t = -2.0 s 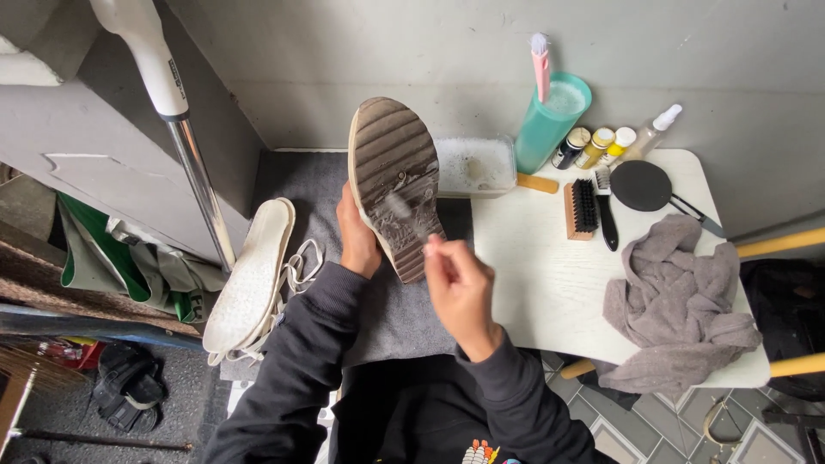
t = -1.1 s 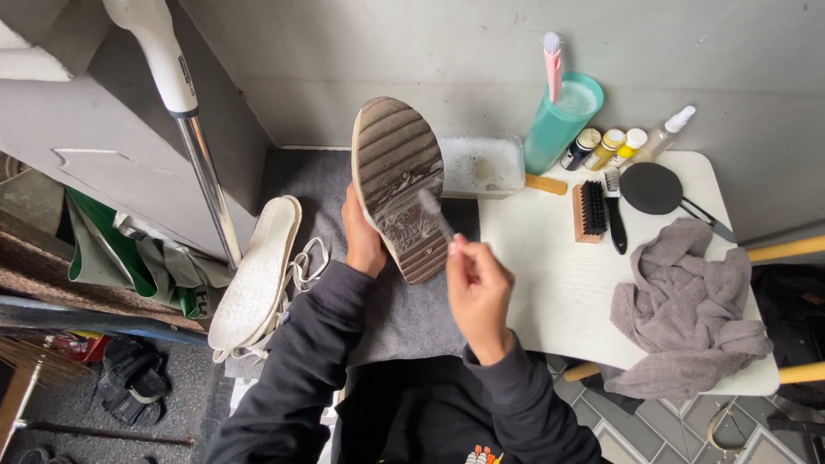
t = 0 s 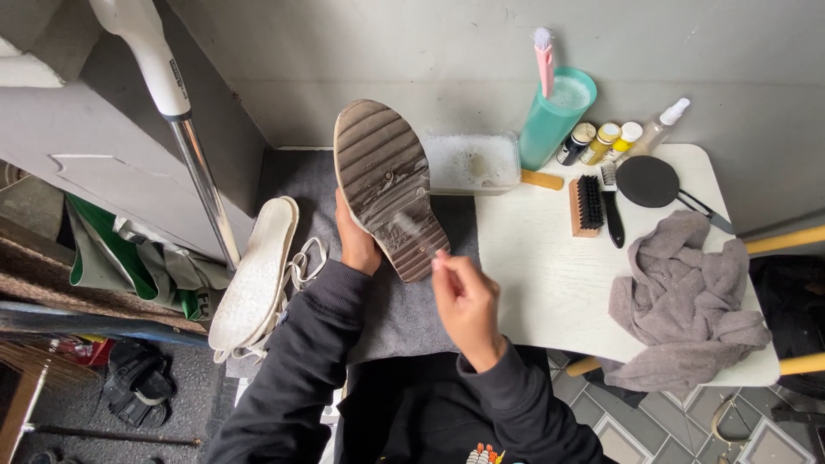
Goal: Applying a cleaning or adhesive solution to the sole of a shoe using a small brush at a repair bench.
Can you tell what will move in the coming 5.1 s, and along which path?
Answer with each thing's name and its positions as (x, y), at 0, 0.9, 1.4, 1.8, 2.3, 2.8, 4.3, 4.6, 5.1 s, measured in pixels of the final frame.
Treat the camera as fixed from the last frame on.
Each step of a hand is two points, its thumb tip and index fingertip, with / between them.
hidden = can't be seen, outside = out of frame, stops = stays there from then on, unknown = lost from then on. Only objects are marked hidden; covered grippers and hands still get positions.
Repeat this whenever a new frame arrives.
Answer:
small clear-handled toothbrush: (424, 244) (432, 243) (416, 255) (446, 235) (443, 242) (418, 263) (409, 249) (410, 234) (427, 210)
right hand: (443, 260)/(439, 264) (448, 262)/(445, 266) (440, 272)/(436, 275) (453, 265)/(447, 269) (459, 269)/(455, 273) (443, 279)/(440, 283) (435, 260)/(433, 268) (435, 250)/(435, 255) (438, 236)/(435, 244)

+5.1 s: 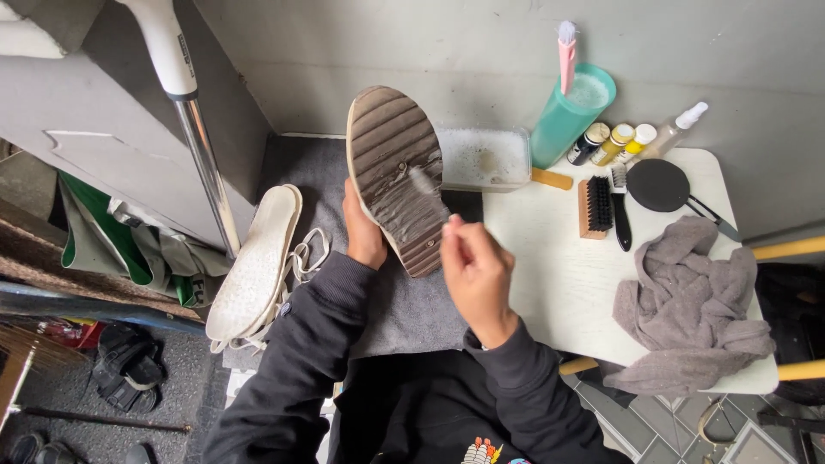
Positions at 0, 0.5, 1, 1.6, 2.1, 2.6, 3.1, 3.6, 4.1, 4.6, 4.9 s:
small clear-handled toothbrush: (437, 204) (395, 236) (460, 189) (429, 212) (407, 232) (392, 236) (450, 201) (444, 210) (447, 221) (502, 171) (506, 177)
right hand: (448, 231)/(444, 240) (423, 247)/(420, 256) (465, 221)/(460, 227) (444, 232)/(441, 240) (422, 247)/(422, 251) (418, 246)/(417, 252) (454, 234)/(450, 243) (450, 240)/(448, 247) (455, 248)/(451, 251) (519, 189)/(519, 191) (517, 172)/(520, 179)

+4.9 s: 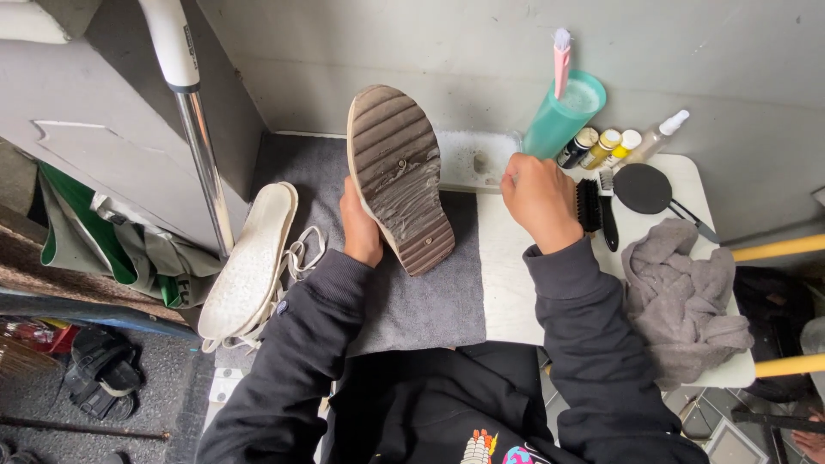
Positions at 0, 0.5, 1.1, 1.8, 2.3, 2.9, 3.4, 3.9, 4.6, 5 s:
small clear-handled toothbrush: (501, 180) (501, 177) (493, 193) (445, 197) (423, 210) (420, 208) (404, 219) (410, 227) (440, 221) (433, 232)
right hand: (512, 176)/(514, 182) (514, 184)/(515, 183) (507, 213)/(509, 212) (450, 228)/(446, 235) (443, 232)/(442, 237) (440, 230)/(437, 235) (432, 233)/(431, 241) (433, 240)/(432, 245) (448, 250)/(444, 255) (452, 254)/(449, 259)

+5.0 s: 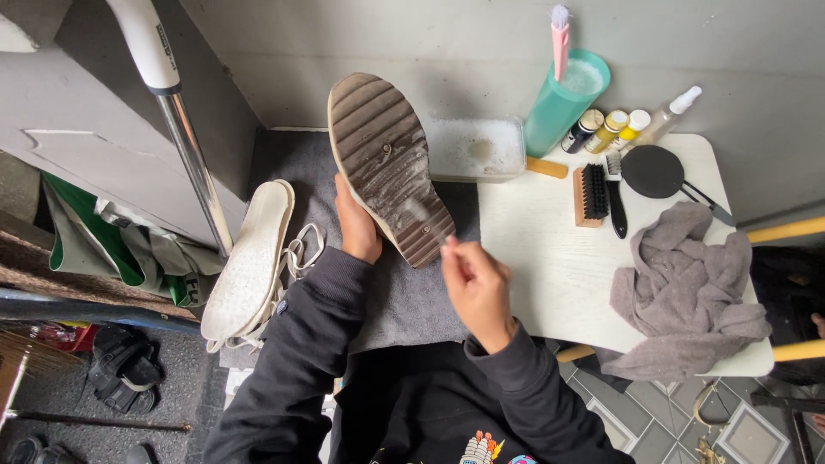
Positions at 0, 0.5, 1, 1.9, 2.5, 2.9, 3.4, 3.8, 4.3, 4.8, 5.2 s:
small clear-handled toothbrush: (433, 227) (424, 243) (414, 244) (434, 220) (438, 196) (411, 208) (391, 215) (435, 177) (401, 205) (403, 208) (418, 194)
right hand: (452, 249)/(450, 254) (448, 261)/(445, 268) (437, 260)/(434, 262) (450, 246)/(446, 251) (445, 230)/(443, 238) (438, 226)/(437, 235) (418, 229)/(418, 236) (446, 206)/(445, 216) (427, 223)/(426, 230) (427, 225)/(424, 230) (439, 219)/(433, 221)

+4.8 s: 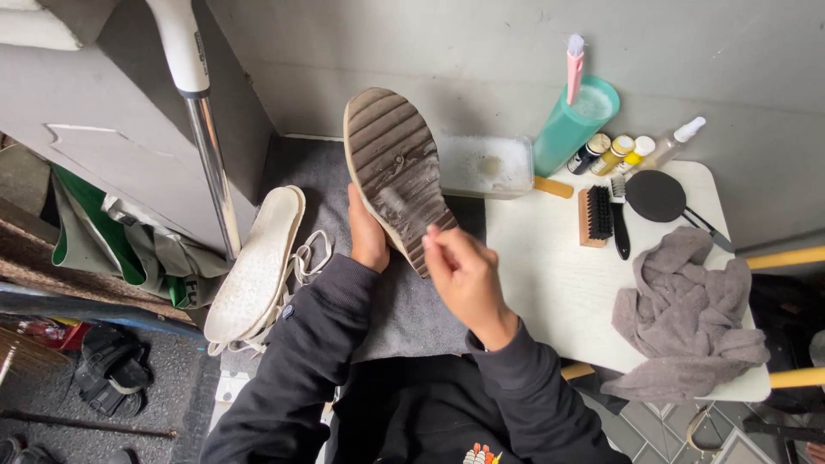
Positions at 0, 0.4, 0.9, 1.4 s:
small clear-handled toothbrush: (414, 218) (429, 205) (440, 218) (457, 188)
left hand: (354, 176)/(376, 168) (353, 173)/(373, 167) (361, 160)/(374, 162) (361, 165)/(374, 162)
right hand: (437, 235)/(434, 240) (449, 230)/(443, 232) (464, 224)/(465, 225) (479, 197)/(489, 201)

